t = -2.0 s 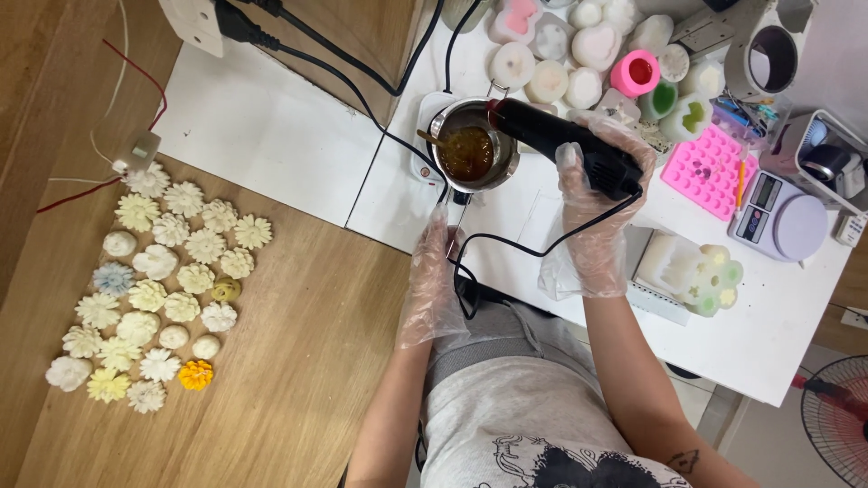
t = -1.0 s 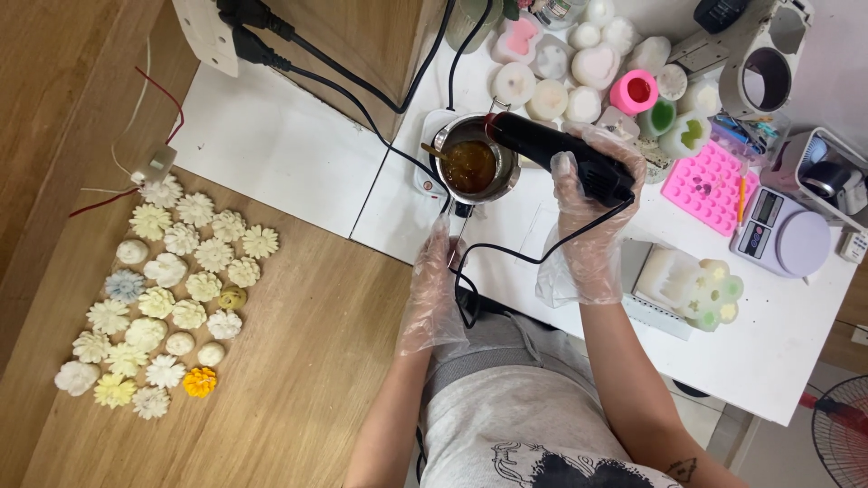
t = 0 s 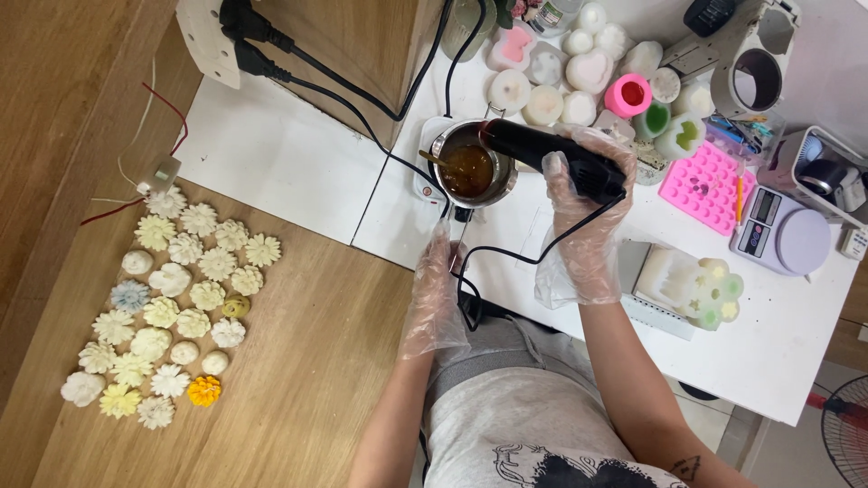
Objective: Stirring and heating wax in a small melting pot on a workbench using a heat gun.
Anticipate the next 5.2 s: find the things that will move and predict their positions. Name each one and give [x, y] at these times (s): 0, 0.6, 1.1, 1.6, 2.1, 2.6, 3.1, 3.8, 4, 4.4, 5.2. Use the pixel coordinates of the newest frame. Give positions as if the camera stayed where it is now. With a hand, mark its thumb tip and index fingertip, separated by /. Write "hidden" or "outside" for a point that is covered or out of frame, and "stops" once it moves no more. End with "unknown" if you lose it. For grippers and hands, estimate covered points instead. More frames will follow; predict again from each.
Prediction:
black heat gun: [555, 155] [563, 153] [591, 156] [591, 152] [584, 151] [579, 155] [581, 155] [572, 138] [573, 147] [564, 130] [565, 135]
left hand: [440, 224]/[459, 242] [447, 232]/[460, 235] [459, 227]/[474, 252] [458, 229]/[473, 242] stops
right hand: [551, 158]/[583, 142] [561, 152]/[594, 142] [583, 151]/[618, 140] [588, 143]/[619, 134] [575, 146]/[611, 133] [567, 157]/[599, 138] [569, 154]/[604, 136] [559, 137]/[594, 120] [561, 146]/[594, 120] [555, 134]/[584, 110] [553, 125]/[581, 109]

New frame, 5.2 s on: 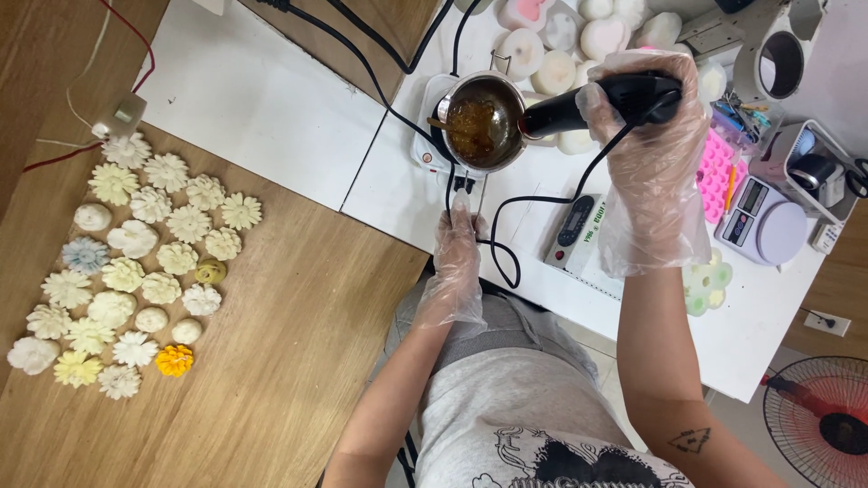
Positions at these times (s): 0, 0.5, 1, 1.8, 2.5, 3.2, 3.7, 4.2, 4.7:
black heat gun: [601, 104] [601, 102] [604, 102] [632, 120] [635, 142] [633, 141] [636, 133] [617, 131] [617, 135]
left hand: [461, 204]/[473, 217] [460, 204]/[472, 217] [462, 203]/[472, 217] [455, 201]/[464, 220] [439, 209]/[449, 217] [441, 209]/[449, 221] [453, 204]/[463, 222] [460, 205]/[467, 219] [466, 201]/[476, 224]
right hand: [588, 92]/[623, 76] [590, 89]/[627, 65] [590, 91]/[626, 69] [621, 105]/[654, 91] [660, 125]/[676, 124] [662, 124]/[672, 123] [645, 113]/[663, 115] [609, 119]/[639, 110] [607, 118]/[642, 112]

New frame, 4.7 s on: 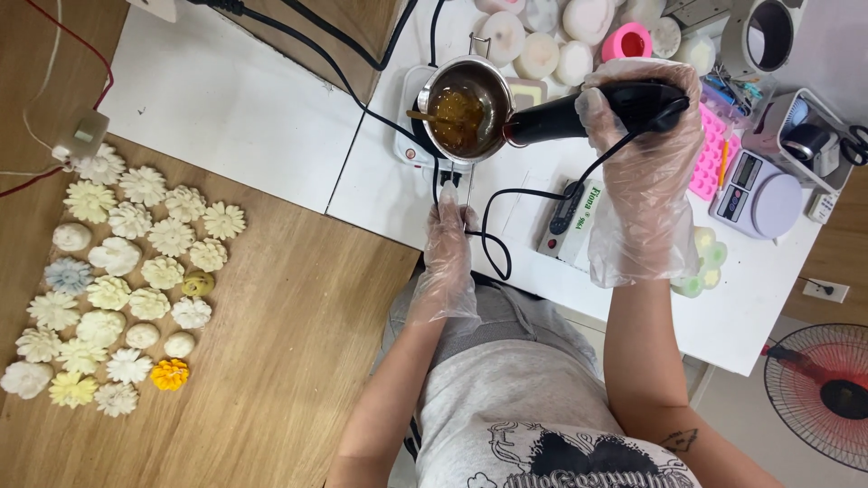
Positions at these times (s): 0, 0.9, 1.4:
right hand: [583, 95]/[621, 86] [590, 95]/[628, 77] [565, 105]/[599, 89]

